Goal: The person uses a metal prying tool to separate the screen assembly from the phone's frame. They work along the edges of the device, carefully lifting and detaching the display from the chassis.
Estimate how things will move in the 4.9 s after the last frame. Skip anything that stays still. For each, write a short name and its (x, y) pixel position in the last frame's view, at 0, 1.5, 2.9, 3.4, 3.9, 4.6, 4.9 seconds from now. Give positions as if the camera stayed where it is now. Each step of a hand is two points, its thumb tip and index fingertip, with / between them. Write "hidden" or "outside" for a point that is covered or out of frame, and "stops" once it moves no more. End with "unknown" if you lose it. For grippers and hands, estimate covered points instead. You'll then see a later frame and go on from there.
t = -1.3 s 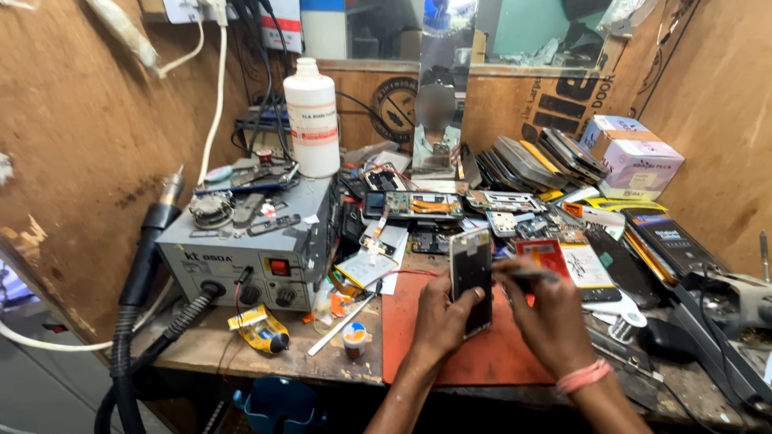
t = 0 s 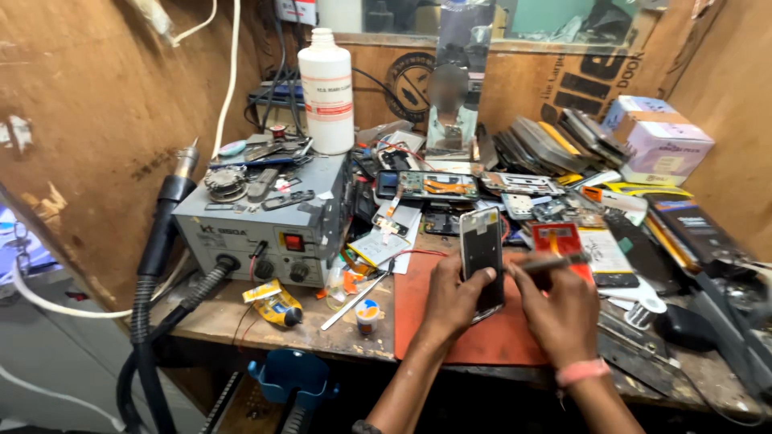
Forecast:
smartphone frame with black panel: (482, 263) (476, 262) (483, 252) (484, 254) (474, 247) (497, 265) (476, 264)
metal prying tool: (552, 263) (557, 286) (559, 271) (582, 293) (576, 302) (566, 274) (557, 278)
left hand: (487, 269)/(490, 262) (484, 269)/(487, 257) (471, 253)/(468, 246) (478, 260)/(466, 244) (465, 250)/(463, 250) (495, 280)/(485, 249) (488, 273)/(476, 247)
right hand: (511, 265)/(518, 260) (518, 299)/(522, 292) (558, 283)/(541, 284) (573, 288)/(582, 287) (553, 288)/(559, 281) (556, 259)/(535, 244) (543, 264)/(522, 250)

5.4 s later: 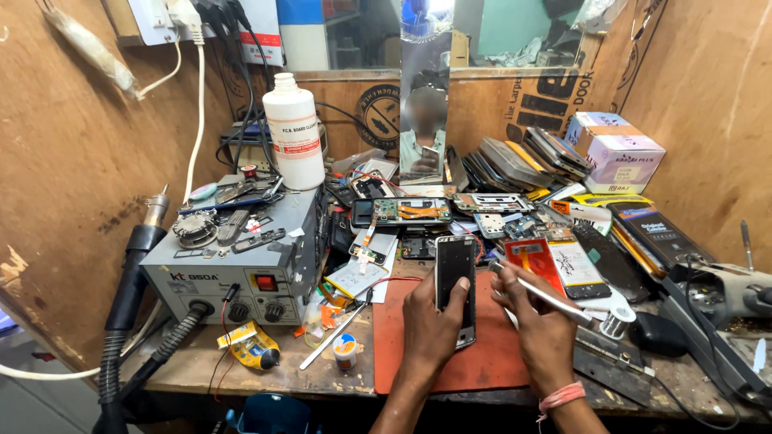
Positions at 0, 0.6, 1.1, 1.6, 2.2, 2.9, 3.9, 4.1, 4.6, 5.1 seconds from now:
metal prying tool: (544, 295) (531, 249) (517, 244) (514, 301) (508, 292) (519, 312) (491, 289) (504, 248) (512, 321) (509, 294)
left hand: (464, 280)/(463, 272) (466, 277)/(469, 279) (466, 280)/(470, 281) (461, 280)/(466, 287) (461, 281)/(467, 290) (460, 280)/(465, 287) (463, 283)/(467, 291) (462, 282)/(468, 290) (461, 277)/(469, 296) (456, 275)/(465, 290)
right hand: (511, 276)/(507, 266) (489, 248)/(495, 238) (484, 250)/(488, 247) (480, 301)/(484, 295) (478, 294)/(485, 291) (484, 314)/(487, 310) (477, 298)/(485, 294) (477, 259)/(486, 257) (484, 325)/(491, 320) (479, 294)/(487, 294)

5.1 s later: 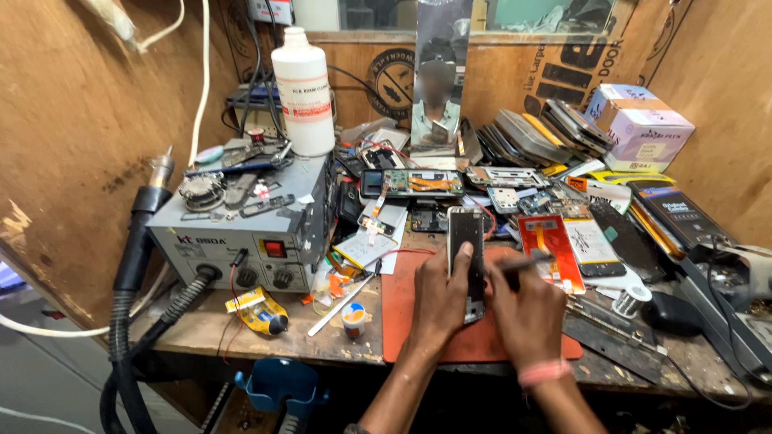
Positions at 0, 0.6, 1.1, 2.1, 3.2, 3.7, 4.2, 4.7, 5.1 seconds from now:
metal prying tool: (520, 263) (524, 230) (517, 204) (522, 302) (531, 289) (527, 229) (539, 202) (512, 260) (487, 292)
right hand: (489, 262)/(496, 262) (489, 237)/(497, 238) (485, 219)/(494, 220) (489, 311)/(499, 307) (493, 300)/(501, 286) (493, 245)/(497, 239) (503, 216)/(506, 210) (489, 263)/(494, 254) (483, 293)/(480, 276)

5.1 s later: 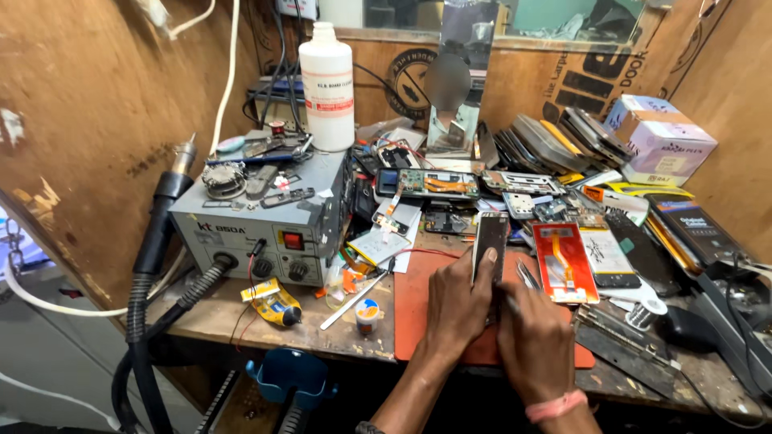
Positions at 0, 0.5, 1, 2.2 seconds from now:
metal prying tool: (509, 301) hidden hidden (522, 317)
right hand: (505, 302)/(503, 285) (502, 237)/(500, 229) (508, 278)/(505, 257) (511, 321)/(507, 311)

